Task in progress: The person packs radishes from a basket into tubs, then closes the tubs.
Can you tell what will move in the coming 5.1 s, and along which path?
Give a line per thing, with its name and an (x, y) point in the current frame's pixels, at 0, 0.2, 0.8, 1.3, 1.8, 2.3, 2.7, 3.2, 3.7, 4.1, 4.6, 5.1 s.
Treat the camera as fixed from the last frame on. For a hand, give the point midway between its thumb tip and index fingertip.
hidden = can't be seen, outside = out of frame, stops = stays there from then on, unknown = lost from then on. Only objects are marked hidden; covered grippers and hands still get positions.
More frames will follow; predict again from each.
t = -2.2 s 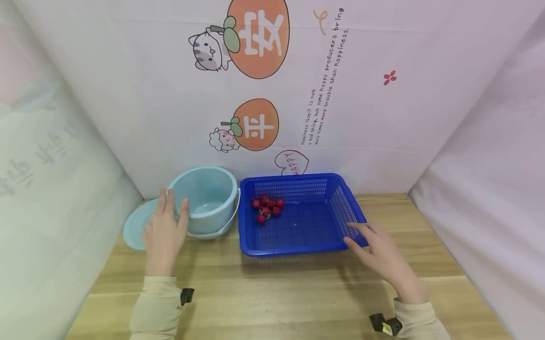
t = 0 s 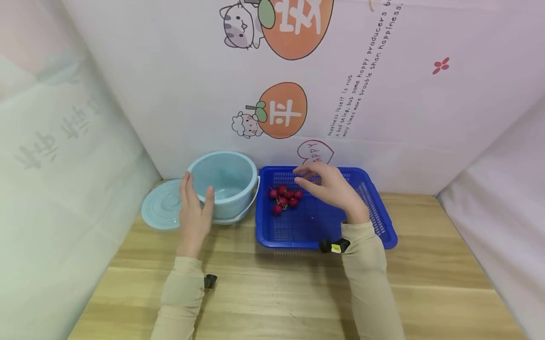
small red radish: (283, 191) (283, 191) (283, 191) (283, 191) (282, 190) (283, 191) (283, 190) (274, 177) (272, 160) (261, 161) (238, 164) (236, 166)
right hand: (300, 177) (294, 174) (285, 190) (284, 192) (285, 192) (284, 194) (284, 193) (276, 178) (278, 159) (267, 160) (245, 163) (241, 167)

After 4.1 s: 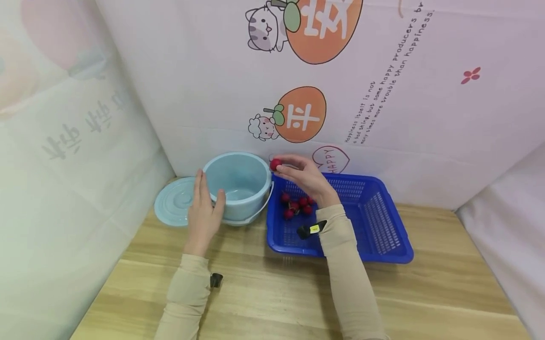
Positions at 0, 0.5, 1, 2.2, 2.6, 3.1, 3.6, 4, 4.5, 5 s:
small red radish: (276, 164) (254, 166) (251, 168) (245, 187) hidden hidden hidden hidden hidden hidden
right hand: (282, 164) (260, 166) (256, 169) (249, 189) (246, 183) (245, 183) (246, 183) (249, 184) (255, 177) (255, 175)

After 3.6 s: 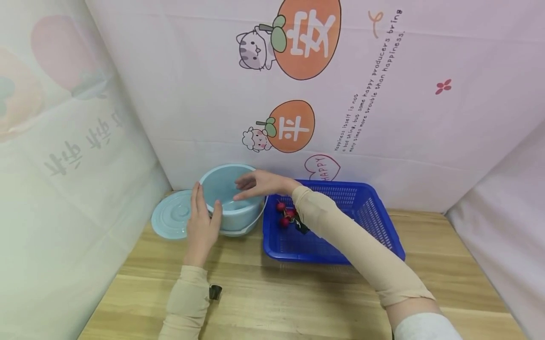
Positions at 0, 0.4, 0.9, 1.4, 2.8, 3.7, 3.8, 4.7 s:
right hand: (241, 191) (244, 192) (249, 185) (250, 183) (309, 192) (307, 213) stops

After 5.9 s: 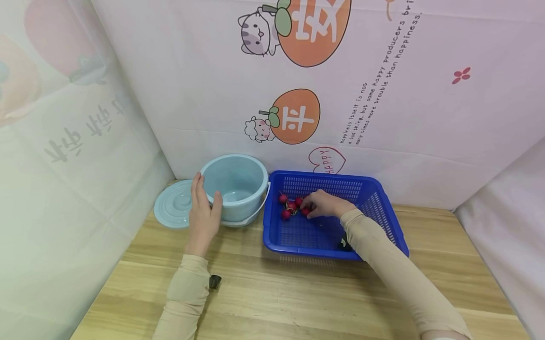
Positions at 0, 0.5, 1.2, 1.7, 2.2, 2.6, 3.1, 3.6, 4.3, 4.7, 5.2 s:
small red radish: (306, 212) (306, 211) (304, 209) (309, 186) (342, 161) (338, 163) (300, 162) (244, 172) stops
right hand: (309, 214) (309, 213) (308, 212) (314, 187) (347, 162) (344, 164) (306, 162) (252, 173) (248, 175) stops

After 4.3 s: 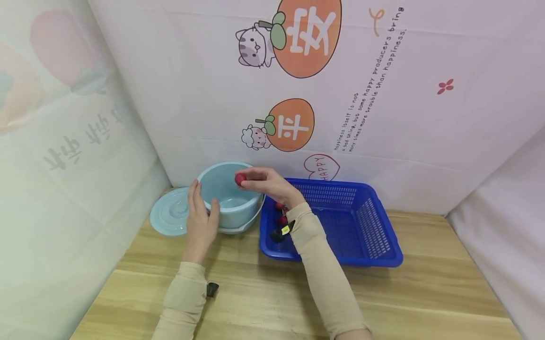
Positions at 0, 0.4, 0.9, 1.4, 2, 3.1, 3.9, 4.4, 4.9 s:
small red radish: (240, 178) (239, 179) (239, 179) (235, 189) (235, 195) hidden hidden hidden hidden
right hand: (245, 181) (245, 181) (243, 182) (238, 192) (239, 197) (237, 195) (241, 189) (247, 185) (247, 186)

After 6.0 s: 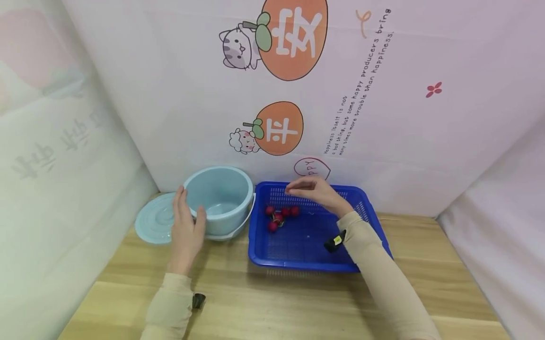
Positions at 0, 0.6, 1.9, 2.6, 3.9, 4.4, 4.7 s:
small red radish: (278, 218) (278, 218) (278, 218) (276, 219) (275, 213) (286, 179) (288, 178)
right hand: (293, 192) (286, 201) (279, 222) (278, 224) (277, 215) (288, 181) (292, 178)

